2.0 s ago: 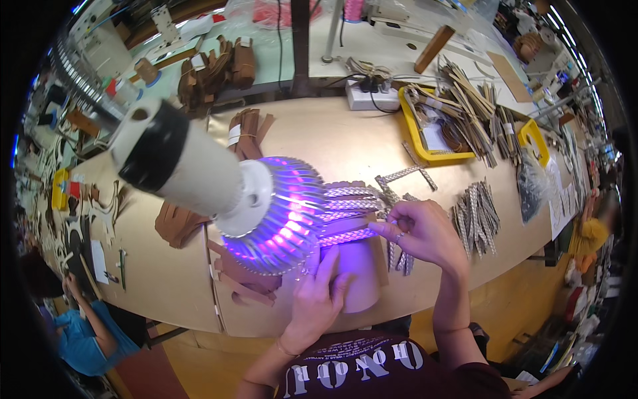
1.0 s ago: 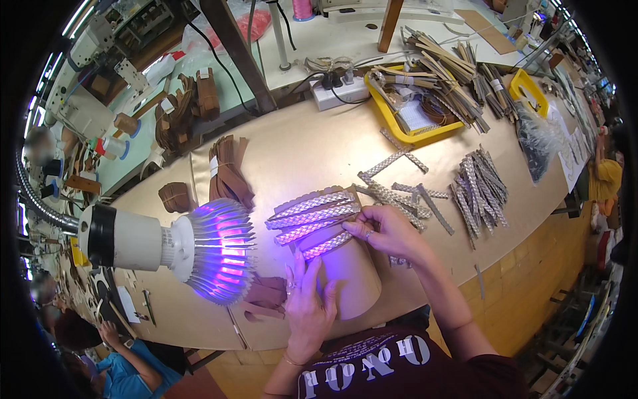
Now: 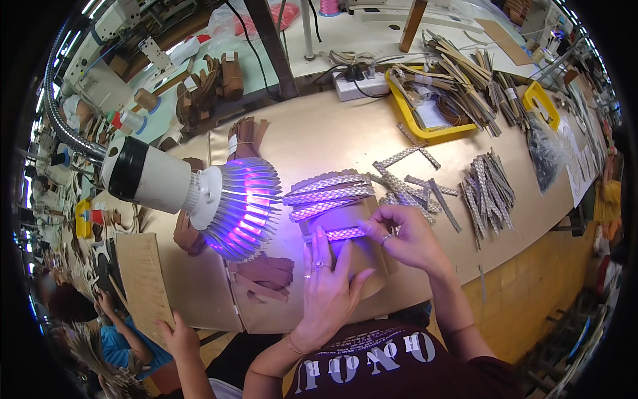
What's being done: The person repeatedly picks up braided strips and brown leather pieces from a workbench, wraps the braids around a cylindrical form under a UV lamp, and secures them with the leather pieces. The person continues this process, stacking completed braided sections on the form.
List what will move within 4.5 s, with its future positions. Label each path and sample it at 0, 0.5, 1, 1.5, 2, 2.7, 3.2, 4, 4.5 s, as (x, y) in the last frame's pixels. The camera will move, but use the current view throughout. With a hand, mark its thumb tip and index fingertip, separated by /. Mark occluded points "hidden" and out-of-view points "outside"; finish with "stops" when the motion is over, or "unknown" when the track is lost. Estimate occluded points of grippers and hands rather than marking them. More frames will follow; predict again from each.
silver braided strip: (337, 235) (338, 235) (348, 233) (350, 215) (349, 191) (349, 191) (331, 200) stops
left hand: (368, 271)/(345, 239) (373, 273)/(346, 239) (383, 271)/(356, 241) (373, 255)/(357, 229) (347, 261)/(314, 233) (353, 219)/(319, 182) (252, 260)/(240, 251) (291, 276)/(286, 272) (264, 271)/(239, 267)
right hand: (362, 227)/(372, 232) (364, 225)/(370, 228) (372, 224)/(378, 224) (389, 192)/(396, 198) (390, 181)/(394, 187) (378, 170)/(386, 179) (368, 230)/(378, 232) (317, 311)/(322, 299) (318, 310)/(321, 298)

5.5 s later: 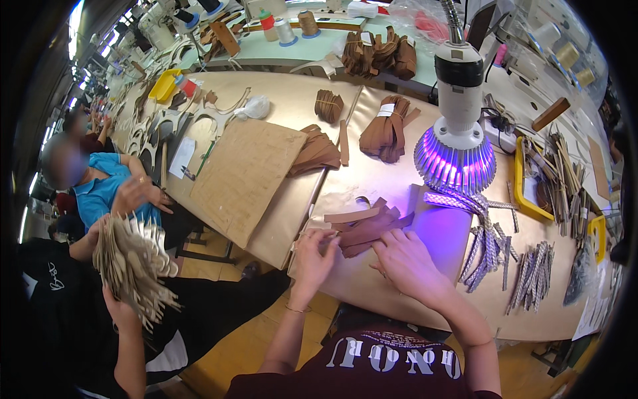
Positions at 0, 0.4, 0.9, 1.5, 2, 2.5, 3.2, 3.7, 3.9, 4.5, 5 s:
brown leather strip: hidden hidden (353, 239) (410, 280) (447, 235) stops
brown leather strip: hidden hidden hidden hidden hidden hidden hidden (373, 234) (372, 234) (404, 275) (439, 251)
left hand: (335, 240)/(332, 233) (348, 244)/(338, 236) (349, 258)/(343, 255) (388, 281)/(388, 273) (424, 230)/(418, 213) (368, 225)/(368, 219) (365, 239)/(365, 231) (375, 238)/(375, 223) (372, 237)/(371, 226) (396, 283)/(395, 270) (416, 252)/(417, 233)
right hand: (376, 266)/(380, 252) (363, 254)/(361, 235) (364, 259)/(360, 233) (406, 316)/(396, 279) (464, 237)/(462, 241) (482, 238)/(484, 233) (383, 270)/(388, 257) (382, 257)/(384, 246) (380, 255)/(383, 246) (402, 284)/(404, 265) (459, 259)/(465, 249)

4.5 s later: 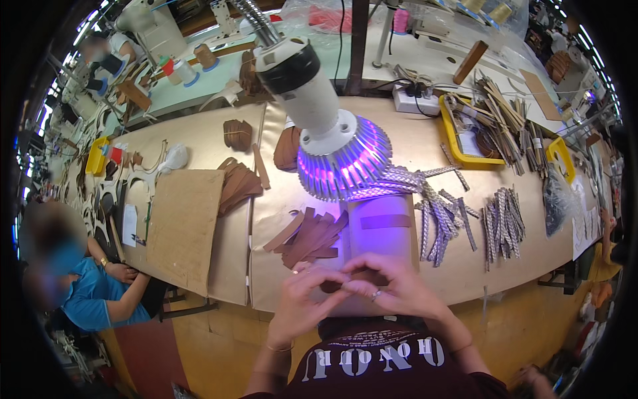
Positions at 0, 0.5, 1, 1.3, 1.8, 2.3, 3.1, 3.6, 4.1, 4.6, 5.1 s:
brown leather strip: (349, 280) (383, 242) stops
brown leather strip: hidden hidden hidden (285, 232) (285, 227) (327, 303) (387, 263) (392, 260) stops
brown leather strip: hidden hidden hidden hidden hidden hidden hidden (297, 249) (271, 251) (365, 271) (390, 224)
left hand: (347, 289)/(341, 277) (361, 250)/(357, 231) (360, 251)/(354, 238) (319, 230)/(311, 224) (289, 219)/(288, 221) (309, 297)/(305, 289) (362, 263)/(358, 258) (321, 230)/(316, 229) (248, 242)/(251, 237) (362, 282)/(351, 269) (360, 233)/(352, 222)
right hand: (350, 290)/(347, 270) (409, 242)/(412, 230) (408, 241)/(415, 225) (412, 238)/(421, 223) (317, 269)/(317, 254) (325, 318)/(313, 264) (413, 251)/(423, 232) (343, 288)/(347, 272) (322, 271)/(323, 259) (348, 283)/(350, 262) (419, 219)/(425, 211)

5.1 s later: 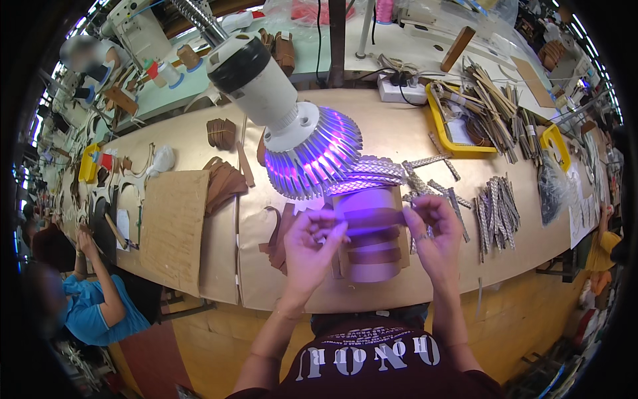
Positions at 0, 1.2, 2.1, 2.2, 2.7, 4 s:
brown leather strip: (375, 218) (372, 199) stops
silver braided strip: hidden hidden hidden hidden (483, 229) (409, 212)
left hand: (344, 228)/(336, 217) (297, 245)/(294, 238) (386, 278)/(393, 270) (386, 276)/(393, 265) (428, 253)/(436, 224) (396, 209)/(386, 170)
right hand: (405, 212)/(412, 203) (478, 224)/(480, 223) (464, 232)/(466, 229) (463, 231)/(465, 229) (482, 235)/(478, 233) (412, 232)/(409, 228)

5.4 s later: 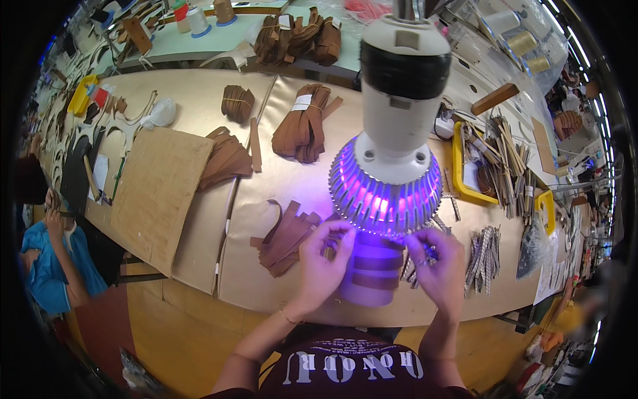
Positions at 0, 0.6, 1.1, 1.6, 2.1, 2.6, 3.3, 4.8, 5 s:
left hand: (355, 236)/(351, 225) (361, 234)/(358, 224) (353, 237)/(343, 214) (354, 238)/(343, 214) (351, 240)/(341, 213) (344, 232)/(340, 212) (347, 224)/(337, 207) (354, 250)/(359, 232) (352, 248)/(362, 230)
right hand: (403, 243)/(411, 240) (393, 237)/(402, 230) (387, 239)/(394, 235) (391, 241)/(392, 233) (385, 239)/(387, 226) (375, 233)/(382, 216) (371, 232)/(382, 215) (396, 228)/(408, 237) (399, 227)/(404, 238)

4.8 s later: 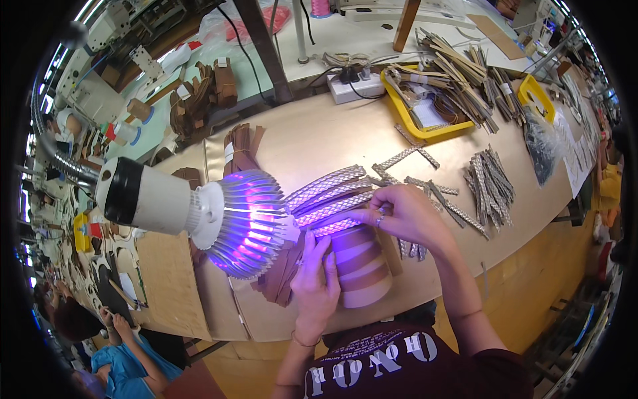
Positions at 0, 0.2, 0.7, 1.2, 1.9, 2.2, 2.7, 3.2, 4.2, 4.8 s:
silver braided strip: (337, 226) (339, 222) (337, 224) (344, 220) (339, 222) (336, 224) (338, 233) (335, 195) stops
silver braided strip: (467, 219) (467, 219) (467, 219) (467, 219) (467, 219) (467, 219) (467, 219) (467, 219) (454, 212) (465, 237)
left hand: (331, 254)/(326, 236) (328, 253)/(328, 233) (328, 254)/(332, 228) (327, 254)/(329, 231) (326, 255)/(328, 231) (325, 258)/(326, 233) (318, 268)/(320, 245) (310, 250)/(308, 234) (332, 277)/(332, 267) (441, 266)/(434, 233)
right hand: (356, 216)/(379, 215) (360, 214)/(377, 218) (348, 222)/(370, 222) (369, 212)/(378, 216) (359, 216)/(366, 220) (356, 218)/(364, 219) (366, 218)/(370, 222) (379, 178)/(386, 186) (455, 218)/(464, 213) (459, 228)/(460, 227)

